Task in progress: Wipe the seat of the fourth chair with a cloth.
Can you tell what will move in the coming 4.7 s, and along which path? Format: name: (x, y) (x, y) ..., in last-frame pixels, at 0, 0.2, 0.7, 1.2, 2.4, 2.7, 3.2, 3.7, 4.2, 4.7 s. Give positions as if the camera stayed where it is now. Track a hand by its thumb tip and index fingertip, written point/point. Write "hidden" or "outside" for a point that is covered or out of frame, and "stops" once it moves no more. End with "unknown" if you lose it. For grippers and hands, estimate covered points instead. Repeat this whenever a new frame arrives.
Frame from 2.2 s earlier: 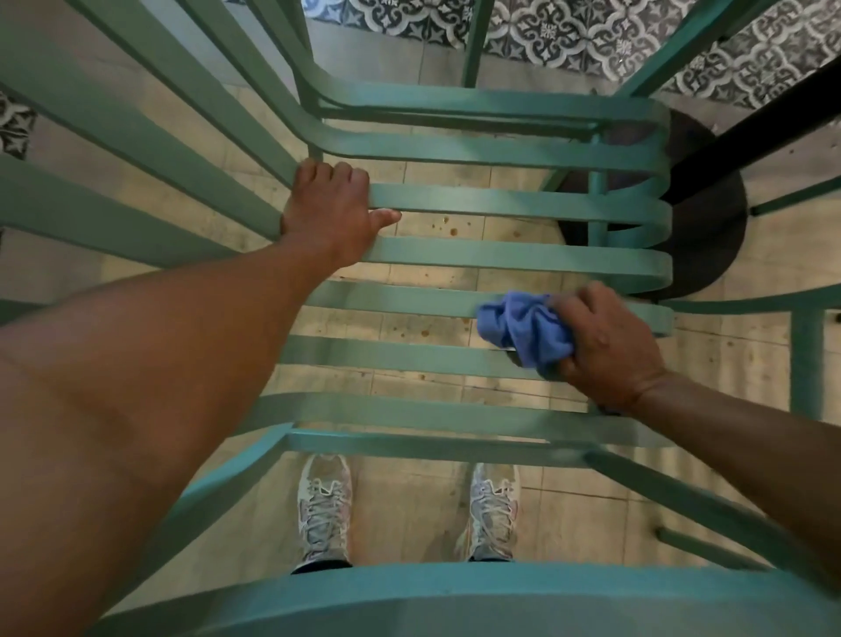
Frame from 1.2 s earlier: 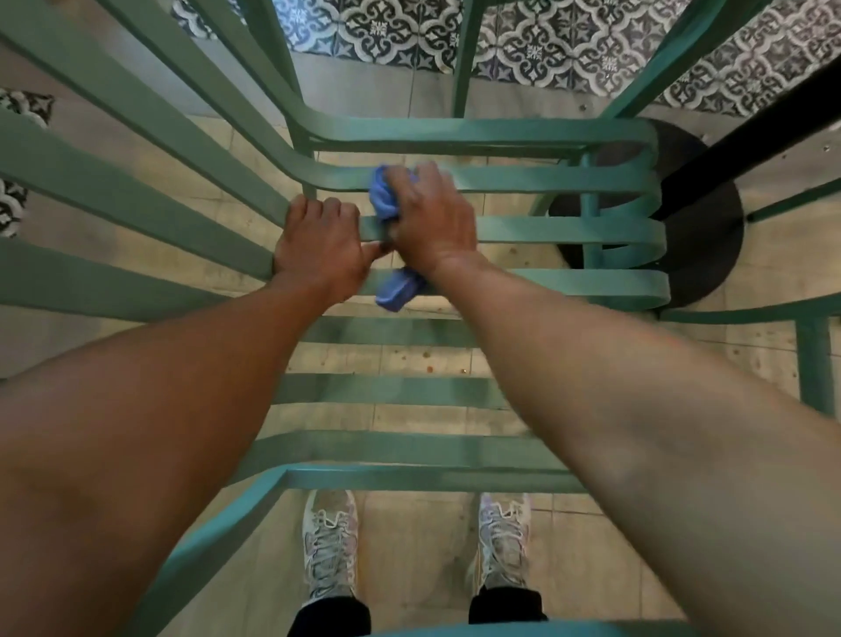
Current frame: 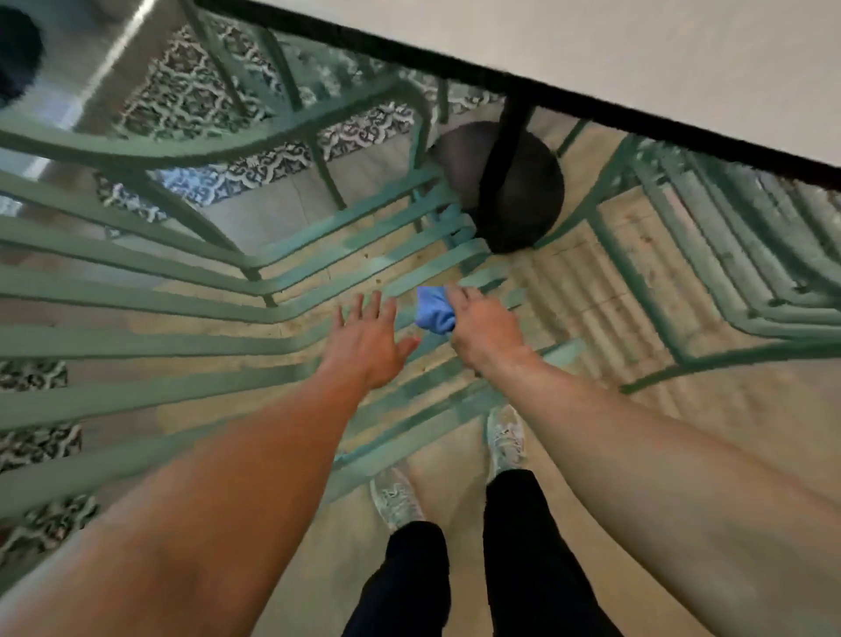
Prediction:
blue cloth: (436, 310) (572, 298) outside outside outside outside outside outside (665, 208) (722, 276)
left hand: (414, 332)/(387, 294) (550, 321)/(521, 263) outside outside outside outside outside outside (752, 280)/(745, 307) (745, 281)/(742, 307)
right hand: (460, 320)/(450, 283) (602, 320)/(617, 262) outside outside outside outside outside outside/(834, 141) (674, 195)/(650, 202) (722, 254)/(709, 272)

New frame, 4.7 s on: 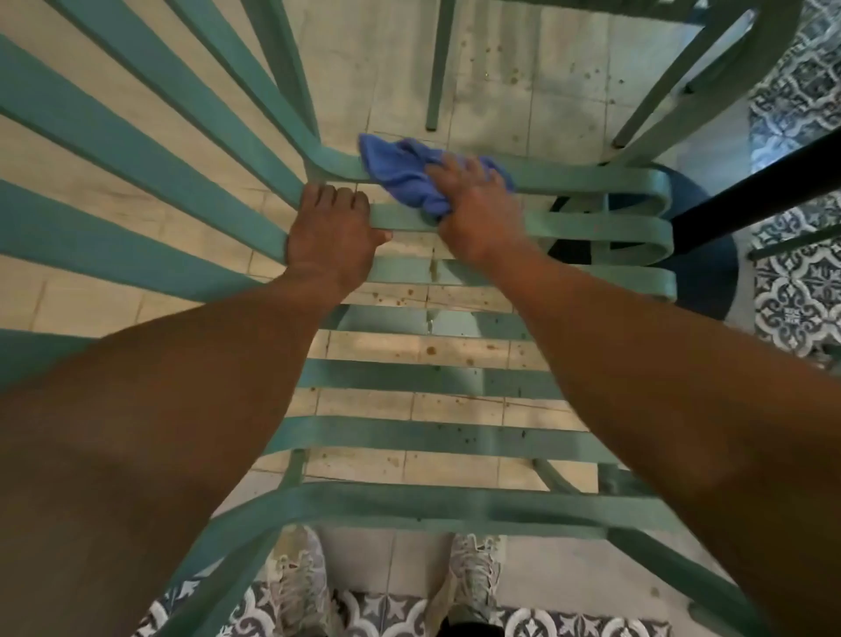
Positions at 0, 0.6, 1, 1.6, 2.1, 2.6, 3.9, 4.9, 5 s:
blue cloth: (418, 175) (384, 204) (582, 251) (631, 300) (446, 337) (330, 379) (329, 475) (540, 339) (607, 332)
left hand: (386, 224)/(352, 202) (365, 233)/(356, 210) (389, 223)/(355, 207) (389, 226)/(353, 209) (389, 225)/(352, 212) (388, 224)/(354, 209) (390, 223)/(355, 206) (386, 227)/(353, 210) (381, 231)/(355, 202)
right hand: (446, 206)/(432, 169) (398, 248)/(389, 197) (561, 297)/(567, 264) (626, 348)/(635, 305) (468, 381)/(448, 314) (314, 420)/(302, 356) (360, 542)/(301, 515) (552, 369)/(569, 304) (607, 370)/(641, 312)

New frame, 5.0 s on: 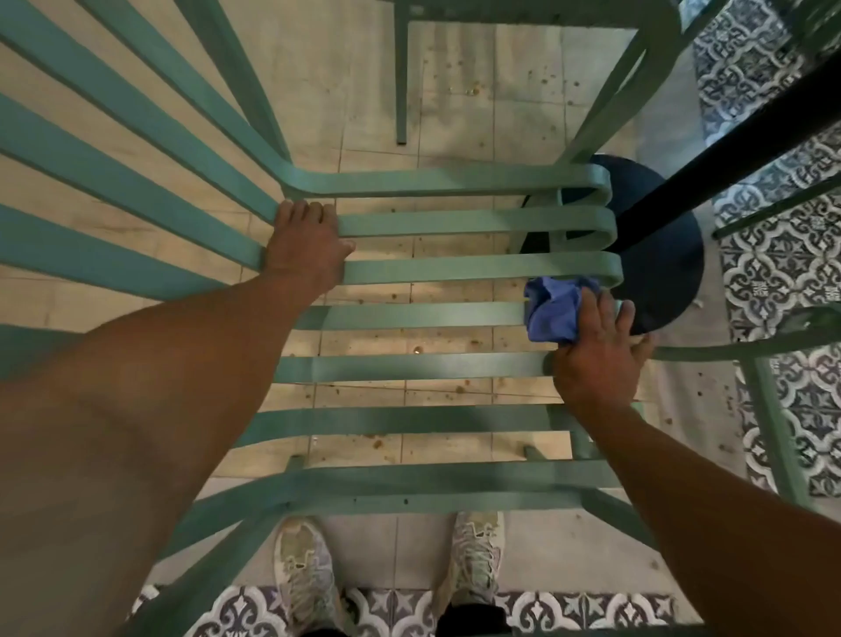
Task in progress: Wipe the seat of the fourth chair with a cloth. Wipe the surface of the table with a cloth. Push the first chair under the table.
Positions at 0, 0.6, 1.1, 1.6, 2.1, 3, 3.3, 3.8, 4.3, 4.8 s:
blue cloth: (560, 309) (444, 356) hidden hidden hidden outside stops
green slatted armchair: (381, 318) (381, 318) (381, 318) (381, 318) (381, 318) (381, 318) (381, 318) (381, 318) (381, 318) (277, 272)
left hand: (352, 237)/(326, 213) (409, 382)/(438, 308) unknown
right hand: (565, 344)/(590, 289) (455, 341)/(458, 299) unknown

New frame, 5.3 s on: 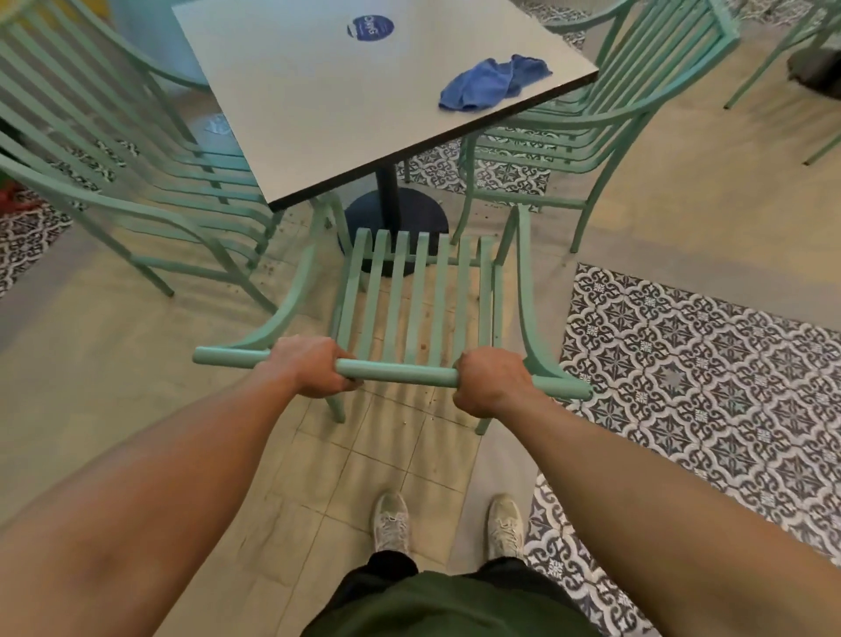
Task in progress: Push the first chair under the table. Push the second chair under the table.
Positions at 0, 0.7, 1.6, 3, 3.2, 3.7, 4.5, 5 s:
green slatted armchair: (407, 322) (425, 305) (421, 274) (637, 76) stops
left hand: (360, 379)/(355, 364) (447, 359)/(426, 354) (445, 306)/(419, 307) (559, 297)/(536, 250) (683, 330)/(690, 280) (791, 301)/(746, 279) (833, 88)/(791, 82) outside
right hand: (458, 389)/(458, 379) (534, 330)/(530, 326) (525, 276)/(524, 275) (596, 291)/(633, 254) (676, 317)/(711, 293) (837, 309)/outside outside outside

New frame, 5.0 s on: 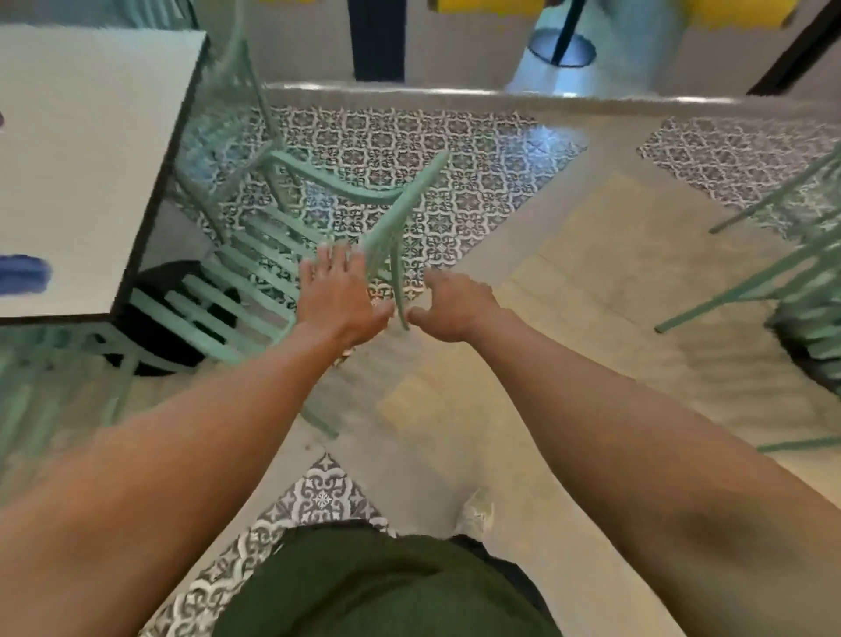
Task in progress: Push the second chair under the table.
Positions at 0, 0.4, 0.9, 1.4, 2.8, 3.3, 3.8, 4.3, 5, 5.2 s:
green slatted armchair: (309, 263) (309, 263) (299, 288) (314, 290) (293, 268) (275, 265) (270, 262) (191, 349) stops
left hand: (394, 298)/(356, 244) (372, 269)/(305, 226) (341, 293)/(330, 302) (360, 288)/(344, 297) (376, 220)/(365, 236) (346, 221)/(332, 238) (358, 221)/(307, 213) (442, 147)/(410, 145) (417, 65)/(394, 79) (396, 39)/(374, 50)
right hand: (405, 310)/(423, 274) (394, 206)/(386, 148) (402, 224)/(391, 220) (411, 213)/(411, 205) (376, 157)/(375, 147) (351, 156)/(350, 148) (358, 156)/(329, 143) (436, 130)/(423, 114) (434, 55)/(436, 56) (412, 25)/(415, 26)

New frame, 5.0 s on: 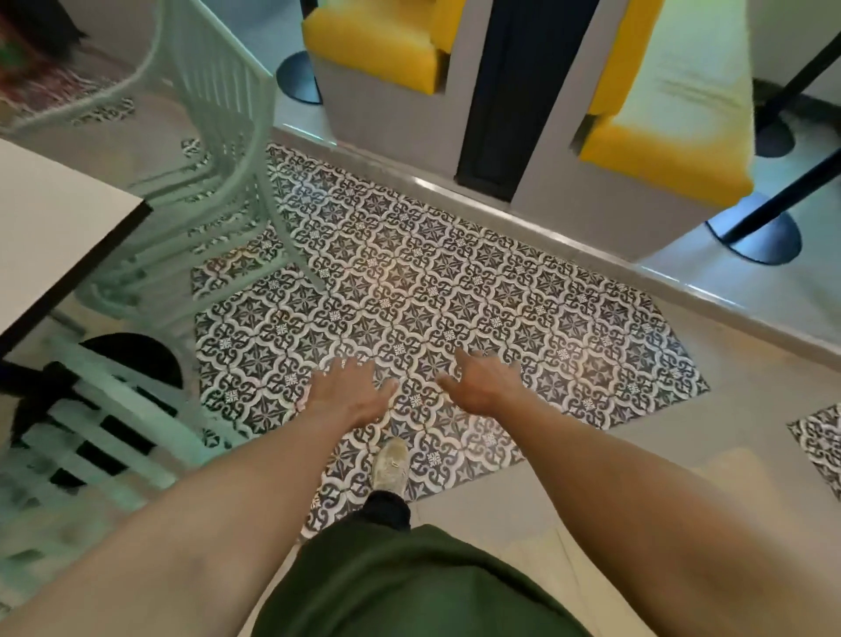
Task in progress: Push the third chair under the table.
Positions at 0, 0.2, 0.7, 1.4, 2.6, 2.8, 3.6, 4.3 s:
green slatted armchair: (191, 190) (191, 190) (191, 190) (191, 190) (195, 172) (209, 166) (206, 173) (166, 192)
left hand: (397, 378)/(369, 360) (394, 309)/(368, 294) (408, 181)/(381, 178) (296, 18)/(248, 12) (246, 62)/(243, 73) (259, 48)/(261, 59) (248, 49)/(250, 55) (205, 55)/(209, 67)
right hand: (434, 373)/(455, 347) (429, 299)/(450, 280) (438, 178)/(447, 169) (322, 39)/(309, 29) (198, 15)/(195, 24) (209, 17)/(205, 16) (184, 18)/(181, 20) (135, 31)/(131, 32)

